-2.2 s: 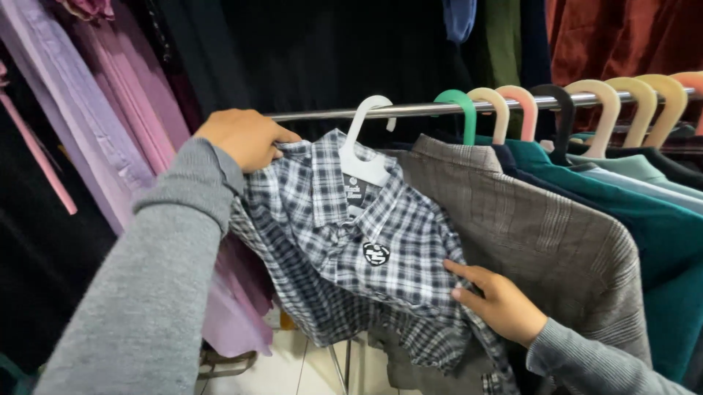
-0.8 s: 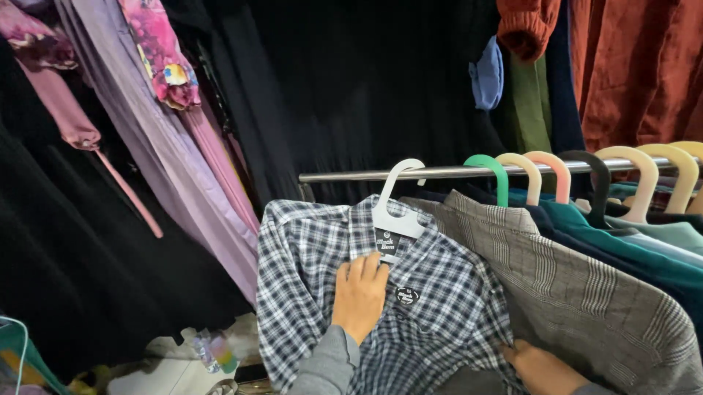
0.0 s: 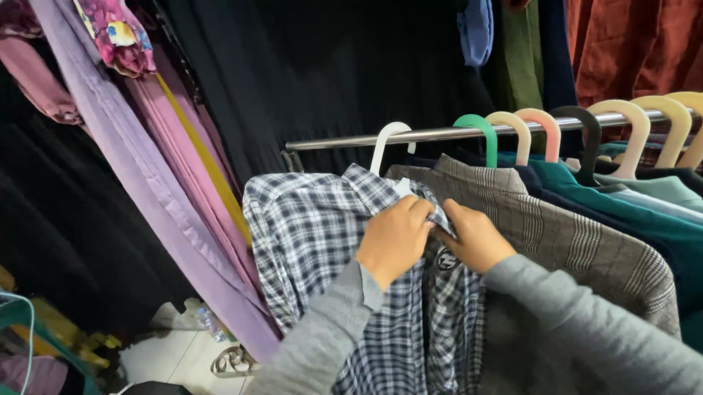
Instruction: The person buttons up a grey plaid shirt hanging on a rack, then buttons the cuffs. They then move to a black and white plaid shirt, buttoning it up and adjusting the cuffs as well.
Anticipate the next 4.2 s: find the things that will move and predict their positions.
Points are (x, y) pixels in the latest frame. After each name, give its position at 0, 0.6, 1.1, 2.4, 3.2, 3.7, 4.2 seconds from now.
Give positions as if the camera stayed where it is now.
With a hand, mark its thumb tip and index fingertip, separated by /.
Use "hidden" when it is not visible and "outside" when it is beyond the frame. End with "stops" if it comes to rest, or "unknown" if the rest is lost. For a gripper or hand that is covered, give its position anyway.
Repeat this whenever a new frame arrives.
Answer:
black and white plaid shirt: (368, 287) (373, 285) (371, 282) (378, 284) (414, 290) (416, 291) (411, 296)
left hand: (431, 224)/(430, 213) (360, 204)/(334, 178) (350, 197)/(330, 185) (357, 187)/(337, 174) (405, 255)/(397, 252) (404, 263)/(402, 259) (394, 266)/(396, 262)
right hand: (437, 236)/(445, 219) (440, 239)/(440, 222) (409, 220)/(408, 178) (433, 208)/(425, 191) (460, 224)/(447, 193) (418, 285)/(420, 283) (412, 268)/(412, 265)

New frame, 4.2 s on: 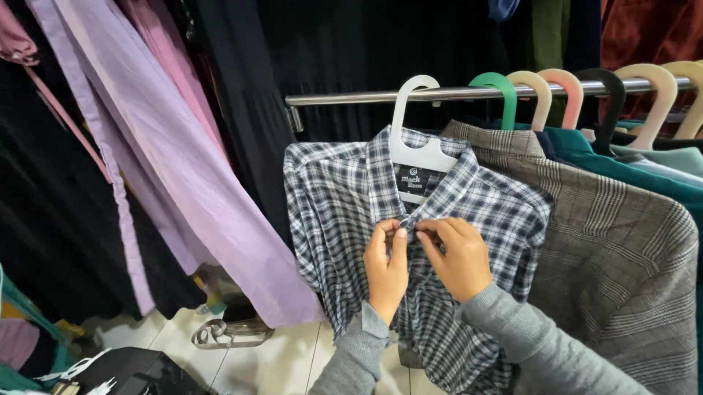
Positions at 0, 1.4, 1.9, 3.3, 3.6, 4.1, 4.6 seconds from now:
left hand: (401, 231)/(403, 227) (402, 237)/(402, 234) (405, 260)/(404, 254) (406, 281)/(405, 280) (405, 279)/(404, 277) (407, 276)/(405, 273) (407, 283)/(406, 283)
right hand: (420, 233)/(420, 230) (409, 229)/(413, 234) (423, 244)/(427, 246) (416, 275)/(414, 271) (417, 275)/(416, 269) (416, 273)/(424, 275) (416, 282)/(418, 281)

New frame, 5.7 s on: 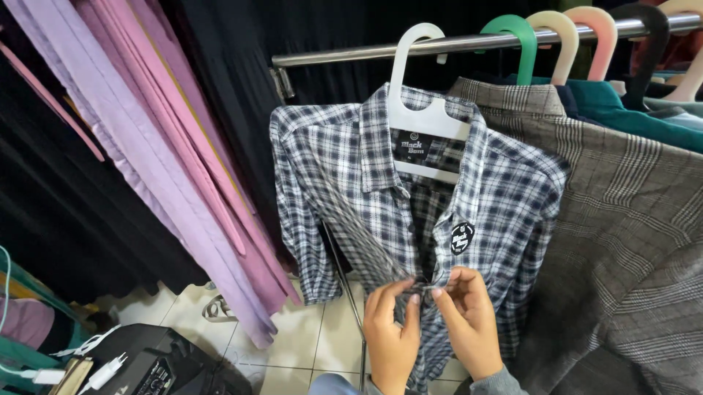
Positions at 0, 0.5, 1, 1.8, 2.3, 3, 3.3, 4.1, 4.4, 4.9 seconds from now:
left hand: (412, 296)/(411, 283) (411, 303)/(412, 303) (415, 310)/(414, 311) (410, 309)/(407, 309) (414, 313)/(417, 310) (416, 322)/(412, 325) (417, 322)/(414, 327) (425, 326)/(426, 321) (422, 323)/(423, 315) (451, 343)/(446, 337)
right hand: (438, 290)/(446, 279) (432, 309)/(434, 304) (426, 307)/(431, 315) (423, 319)/(420, 304) (437, 316)/(441, 311) (439, 325)/(442, 327) (431, 332)/(429, 329) (435, 332)/(435, 328) (428, 338)/(427, 323) (474, 322)/(478, 310)

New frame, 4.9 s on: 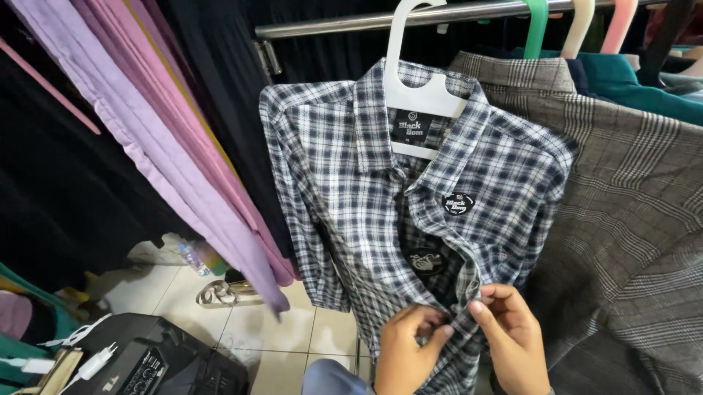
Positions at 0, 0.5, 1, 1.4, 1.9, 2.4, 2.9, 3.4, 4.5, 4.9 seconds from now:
left hand: (450, 327)/(445, 320) (437, 315)/(436, 321) (427, 312)/(427, 317) (434, 314)/(433, 318) (432, 313)/(430, 323) (423, 310)/(423, 317) (426, 310)/(426, 312) (457, 332)/(456, 329) (443, 316)/(441, 319) (444, 322)/(440, 322)
right hand: (474, 305)/(479, 293) (478, 305)/(478, 305) (442, 321)/(443, 315) (447, 316)/(452, 326) (444, 318)/(448, 316) (437, 320)/(437, 311) (437, 323)/(434, 313) (481, 309)/(479, 300) (455, 315)/(452, 307) (451, 316)/(453, 322)

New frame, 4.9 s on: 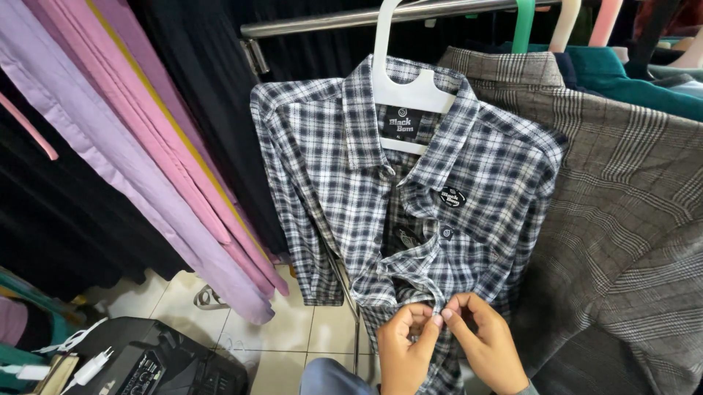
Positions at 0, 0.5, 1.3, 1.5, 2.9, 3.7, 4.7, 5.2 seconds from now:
left hand: (439, 317)/(434, 317) (434, 316)/(432, 317) (424, 311)/(423, 309) (436, 314)/(433, 316) (427, 304)/(429, 315) (434, 310)/(435, 318) (427, 310)/(425, 319) (453, 346)/(444, 341)
right hand: (446, 311)/(447, 318) (445, 310)/(443, 311) (434, 320)/(429, 305) (447, 315)/(442, 305) (440, 315)/(443, 308) (445, 315)/(451, 318) (438, 319)/(437, 313) (458, 306)/(451, 301)

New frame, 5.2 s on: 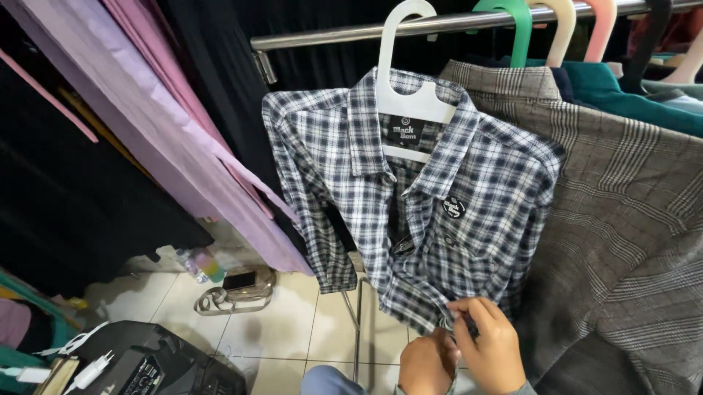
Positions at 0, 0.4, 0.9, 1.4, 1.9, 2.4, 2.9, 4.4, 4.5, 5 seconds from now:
left hand: (453, 355)/(445, 349) (430, 297)/(424, 297) (389, 180)/(378, 173) (394, 172)/(388, 173) (389, 167)/(390, 167) (384, 166)/(386, 169) (377, 160)/(381, 162) (388, 166)/(380, 164) (387, 167)/(379, 165) (382, 184)/(382, 177)
right hand: (458, 314)/(452, 309) (471, 280)/(462, 273) (418, 211)/(410, 201) (413, 193)/(411, 197) (402, 176)/(406, 179) (394, 171)/(396, 169) (390, 167)/(391, 151) (389, 159)/(395, 147) (386, 158)/(395, 148) (396, 165)/(397, 156)

